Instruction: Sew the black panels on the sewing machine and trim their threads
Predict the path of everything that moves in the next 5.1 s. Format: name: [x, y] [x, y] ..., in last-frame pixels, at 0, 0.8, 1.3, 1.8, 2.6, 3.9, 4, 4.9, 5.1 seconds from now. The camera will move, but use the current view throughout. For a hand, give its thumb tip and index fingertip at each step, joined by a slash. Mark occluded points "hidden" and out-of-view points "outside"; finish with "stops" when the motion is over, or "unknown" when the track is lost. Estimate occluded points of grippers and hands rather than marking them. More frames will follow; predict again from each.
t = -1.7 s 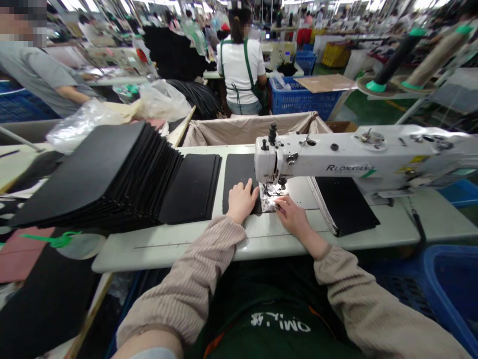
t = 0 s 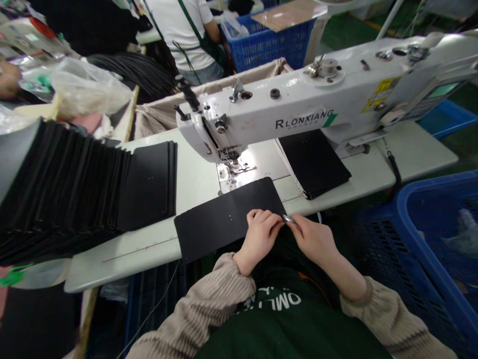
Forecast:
black panel: [228, 217] [228, 217] [228, 216] [228, 218] [229, 217] hidden outside outside outside
thread snips: [289, 219] [291, 220] [295, 216] [293, 221] [303, 221] [240, 201] [243, 200] [303, 193] [312, 198]
left hand: [283, 223]/[283, 226] [278, 221]/[282, 215] [278, 221]/[283, 215] [283, 216]/[283, 217] [266, 239]/[265, 247] unknown
right hand: [292, 223]/[295, 227] [294, 225]/[296, 226] [293, 222]/[293, 224] [293, 225]/[296, 229] [297, 225]/[297, 215] [231, 207]/[235, 192] [237, 207]/[239, 190] [293, 196]/[296, 183] [310, 194]/[309, 178]

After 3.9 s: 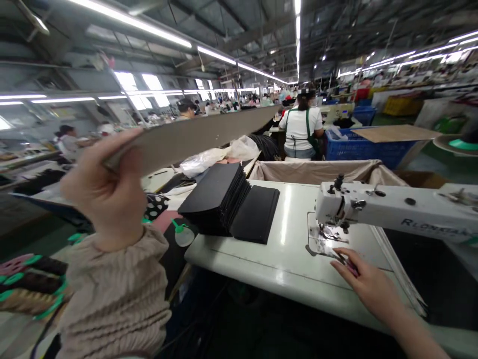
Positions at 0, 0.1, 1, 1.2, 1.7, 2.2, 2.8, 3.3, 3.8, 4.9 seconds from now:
black panel: [196, 137] [213, 136] [213, 185] stops
black panel: [437, 279] [437, 279] [437, 279] [438, 269] [439, 268] [311, 303] [293, 292] [308, 284] [307, 282] [303, 267]
thread snips: [346, 263] [342, 263] [427, 298] [441, 313] outside [393, 278] [332, 253] stops
left hand: [166, 176]/[146, 140] [176, 174]/[176, 147] [293, 258]/[302, 249] [320, 269]/[329, 263] [342, 267]/[349, 263] [328, 297]/[339, 279] [312, 261]/[315, 243] [323, 259]/[326, 241] [324, 259]/[326, 241] [320, 252]/[324, 243]
right hand: [337, 264]/[338, 252] [336, 267]/[337, 252] [411, 294]/[413, 281] [437, 306]/[434, 285] [469, 310]/[459, 304] unknown

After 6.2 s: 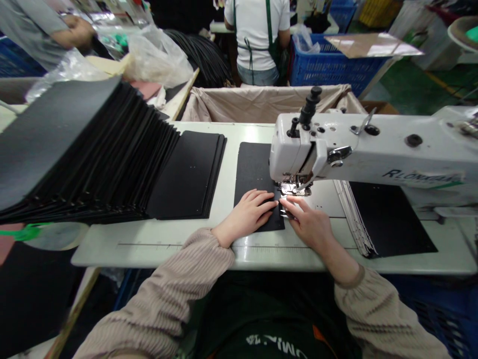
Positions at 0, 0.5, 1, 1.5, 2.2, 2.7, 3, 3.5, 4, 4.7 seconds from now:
black panel: [258, 183] [257, 172] [256, 158] [255, 157] [253, 159] [234, 251] [258, 241] [259, 237] [262, 241] [278, 271]
thread snips: [286, 214] [284, 214] [289, 213] [289, 214] [291, 210] [346, 265] [368, 277] [336, 272] [348, 268] [383, 254]
left hand: [271, 213]/[279, 204] [270, 211]/[278, 202] [270, 205]/[276, 192] [268, 203]/[275, 190] [266, 192]/[265, 178] [236, 296]/[261, 273] [297, 279]/[303, 258] [327, 269]/[322, 268] [319, 304]/[312, 296] [184, 263]/[190, 244]
right hand: [291, 215]/[282, 200] [292, 215]/[282, 200] [292, 215]/[284, 200] [293, 216]/[284, 200] [293, 214]/[287, 202] [338, 262]/[327, 257] [360, 277]/[355, 272] [338, 282]/[339, 281] [343, 274]/[344, 272] [360, 255]/[355, 249]

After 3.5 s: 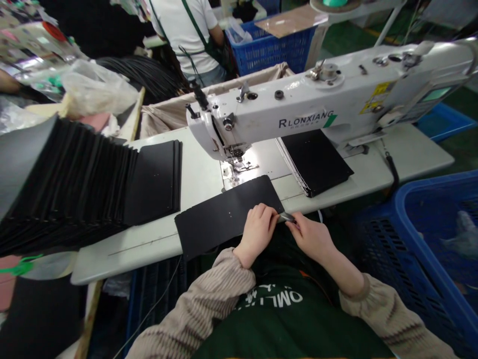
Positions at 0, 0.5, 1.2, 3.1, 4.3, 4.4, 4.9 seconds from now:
black panel: [228, 214] [230, 216] [242, 229] [3, 180] stops
black panel: [317, 162] [317, 162] [317, 162] [316, 163] [223, 225] [226, 219] [226, 217]
thread snips: [288, 217] [294, 210] [295, 186] [320, 195] [240, 187] stops
left hand: [277, 216]/[275, 218] [271, 241]/[267, 238] [138, 234]/[146, 224] [19, 228]/outside [229, 200]/[229, 182] [231, 197]/[230, 177] [233, 198]/[232, 178]
right hand: [290, 223]/[293, 224] [290, 216]/[294, 215] [281, 192]/[283, 191] [319, 195]/[311, 181] [245, 188]/[236, 177] stops

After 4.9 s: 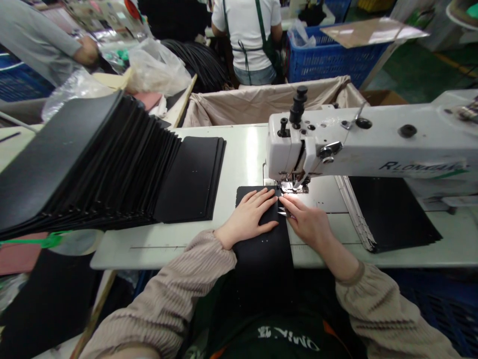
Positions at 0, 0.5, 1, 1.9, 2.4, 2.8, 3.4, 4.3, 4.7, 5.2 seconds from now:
black panel: [264, 243] [264, 243] [263, 242] [259, 220] [259, 202] [258, 188] [255, 173] [253, 158] stops

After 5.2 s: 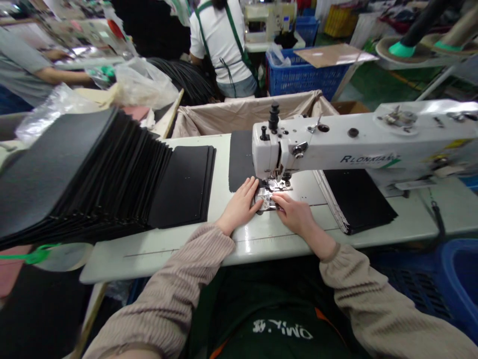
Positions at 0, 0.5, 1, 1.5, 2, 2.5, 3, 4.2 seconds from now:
black panel: [243, 162] [226, 246] [268, 230] [271, 227] [274, 228] [267, 230] stops
thread snips: [278, 207] [304, 229] [347, 244] [330, 257] [325, 251] [331, 247] stops
left hand: [264, 201]/[261, 182] [237, 276]/[236, 249] [290, 260]/[292, 241] [319, 254]/[318, 253] [327, 261]/[324, 258] [316, 244]/[321, 233] [316, 244]/[321, 234] [322, 241]/[321, 244]
right hand: [279, 208]/[272, 197] [303, 231]/[291, 218] [342, 243]/[332, 233] [333, 264]/[333, 265] [331, 256]/[332, 262] [330, 254]/[332, 257] stops

